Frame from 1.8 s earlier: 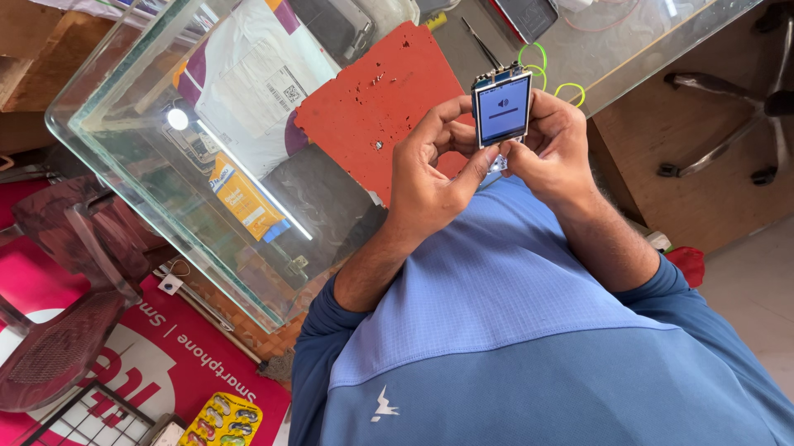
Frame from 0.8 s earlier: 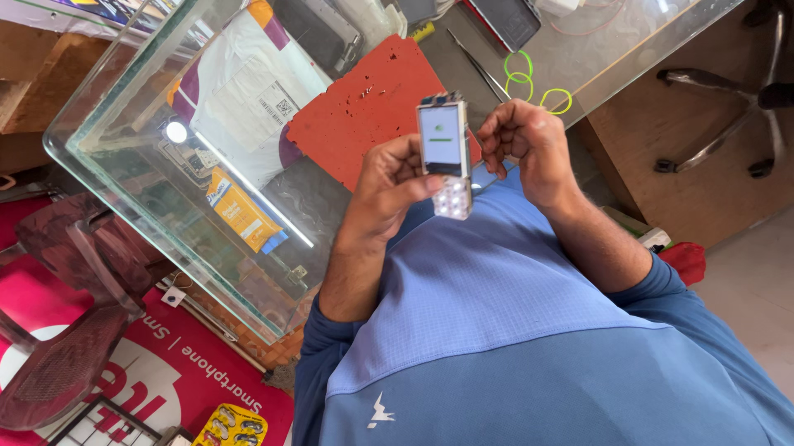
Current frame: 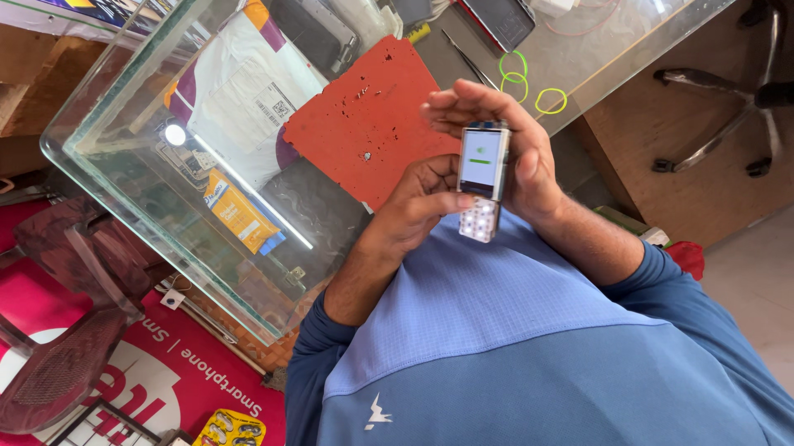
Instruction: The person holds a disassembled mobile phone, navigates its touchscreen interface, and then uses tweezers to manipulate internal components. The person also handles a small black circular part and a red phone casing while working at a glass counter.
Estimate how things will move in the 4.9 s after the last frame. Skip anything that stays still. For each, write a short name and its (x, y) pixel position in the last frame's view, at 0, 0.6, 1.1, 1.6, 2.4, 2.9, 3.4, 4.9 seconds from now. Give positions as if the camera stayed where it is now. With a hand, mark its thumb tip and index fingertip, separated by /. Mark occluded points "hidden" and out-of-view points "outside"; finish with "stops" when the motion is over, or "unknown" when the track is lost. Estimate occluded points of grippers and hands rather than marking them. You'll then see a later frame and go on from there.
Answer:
disassembled keypad phone: (483, 178) (436, 157) (367, 158) (360, 160) (376, 161) (355, 162) (357, 158) (334, 166)
small black oval speaker: hidden hidden outside outside outside outside outside (431, 111)
left hand: (464, 201)/(483, 177) (430, 181)/(430, 160) (374, 174)/(368, 160) (367, 171)/(360, 158) (375, 168)/(370, 153) (355, 171)/(347, 161) (360, 168)/(352, 158) (367, 189)/(349, 171)
right hand: (525, 161)/(458, 88) (552, 4)/(555, 2) outside outside outside outside outside (443, 109)/(437, 100)

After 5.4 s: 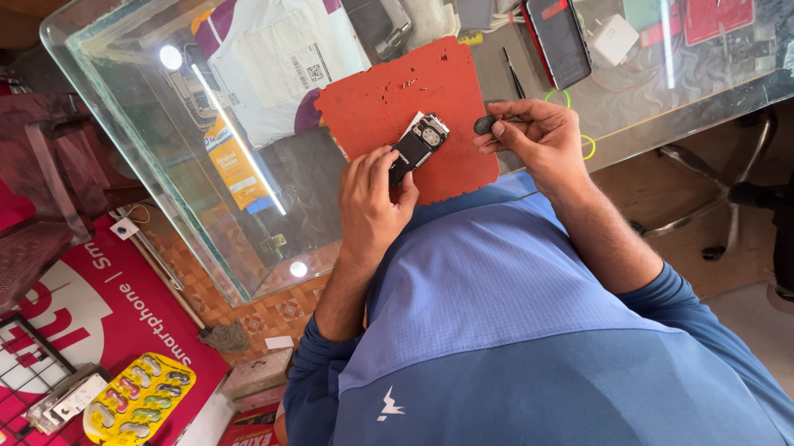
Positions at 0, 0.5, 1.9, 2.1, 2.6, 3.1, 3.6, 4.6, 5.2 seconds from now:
black phone battery: (408, 154) (356, 138) stops
small black oval speaker: (485, 125) (496, 127) (477, 196) (482, 197) (489, 200) (491, 201) (492, 202) (489, 195) (476, 170)
left hand: (407, 173)/(393, 151) (367, 150)/(345, 133) (471, 213)/(485, 181) (480, 212)/(492, 180) (488, 217)/(499, 184) (489, 218)/(501, 188) (490, 221)/(502, 188) (482, 209)/(495, 181) (468, 179)/(482, 160)
right hand: (499, 123)/(490, 107) (508, 121)/(504, 117) (484, 191)/(501, 172) (487, 189)/(500, 179) (489, 199)/(512, 183) (493, 195)/(509, 191) (506, 182)/(507, 194) (494, 186)/(506, 177) (494, 180)/(509, 179)

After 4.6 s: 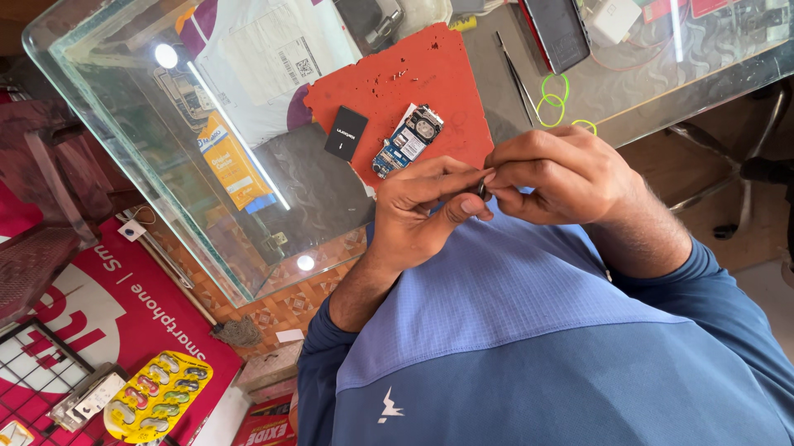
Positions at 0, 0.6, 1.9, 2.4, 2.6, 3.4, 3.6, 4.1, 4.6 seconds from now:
disassembled keypad phone: (408, 142) (408, 142) (408, 142) (408, 142) (408, 142) (427, 132) stops
small black oval speaker: (483, 190) (469, 164) (558, 111) (440, 147) (432, 140) (436, 135) stops
left hand: (476, 205)/(489, 175) (461, 174)/(476, 153) (472, 53)/(472, 54) (429, 147)/(430, 149) (420, 136)/(417, 142) (431, 124)/(420, 132) stops
right hand: (488, 180)/(500, 171) (488, 174)/(503, 172) (574, 109)/(573, 115) (455, 147)/(455, 149) (460, 153)/(470, 139) (453, 160)/(442, 143) stops

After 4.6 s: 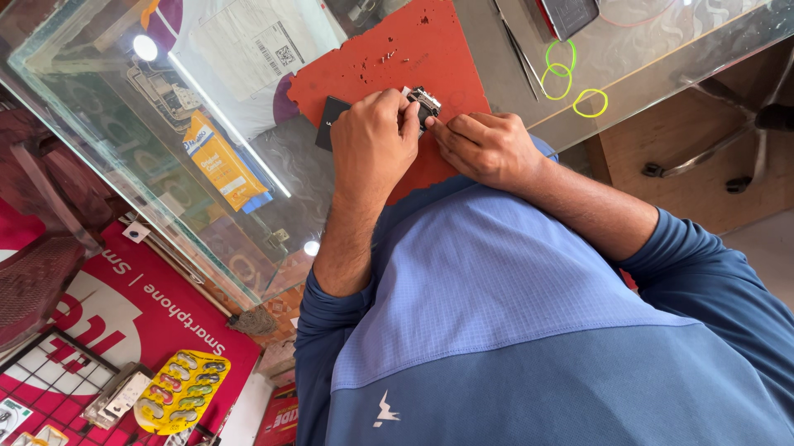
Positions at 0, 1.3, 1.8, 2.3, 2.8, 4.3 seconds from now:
disassembled keypad phone: (417, 110) (403, 118) stops
left hand: (418, 103)/(400, 117) (409, 132)/(402, 105) (413, 133)/(406, 110) stops
right hand: (441, 139)/(429, 124) (444, 137)/(425, 108) stops

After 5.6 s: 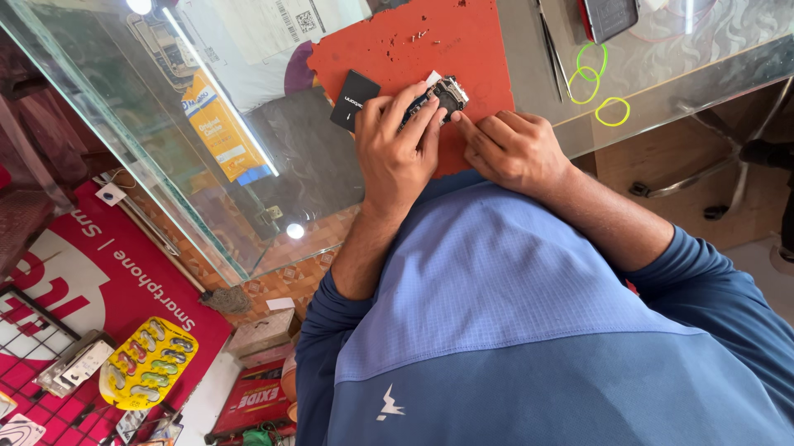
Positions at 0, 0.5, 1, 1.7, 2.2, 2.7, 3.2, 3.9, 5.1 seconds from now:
left hand: (440, 111)/(435, 96) (442, 110)/(435, 98) (445, 110)/(436, 96) (445, 113)/(436, 97) (438, 124)/(423, 97) stops
right hand: (470, 143)/(458, 114) (469, 139)/(457, 114) (466, 131)/(458, 101) (460, 131)/(456, 97) (473, 101)/(472, 83) (447, 109)/(442, 93) (487, 117)/(469, 102) (466, 122)/(448, 97) (471, 129)/(451, 96)

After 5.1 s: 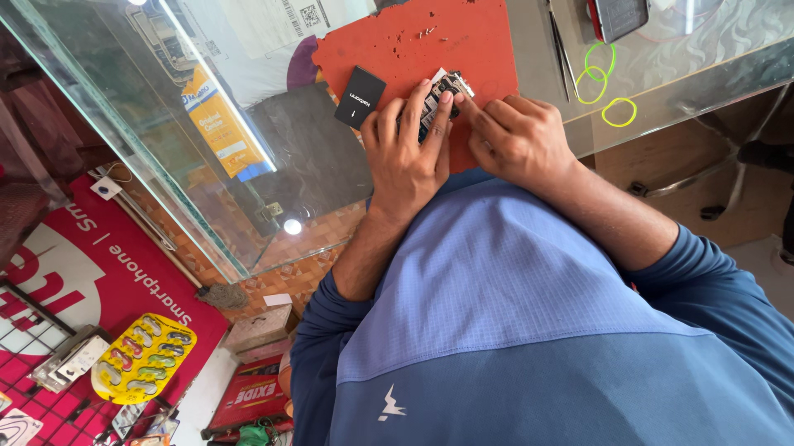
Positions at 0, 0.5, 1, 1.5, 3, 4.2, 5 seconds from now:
left hand: (444, 122)/(447, 91) (446, 122)/(446, 89) (446, 121)/(446, 88) (446, 122)/(445, 89) (441, 122)/(443, 88) (440, 123)/(442, 89) (443, 130)/(416, 76)
right hand: (477, 128)/(458, 94) (469, 128)/(458, 92) (478, 118)/(465, 89) (475, 141)/(459, 112) (480, 129)/(467, 83) (481, 132)/(462, 90) (594, 17)/outside

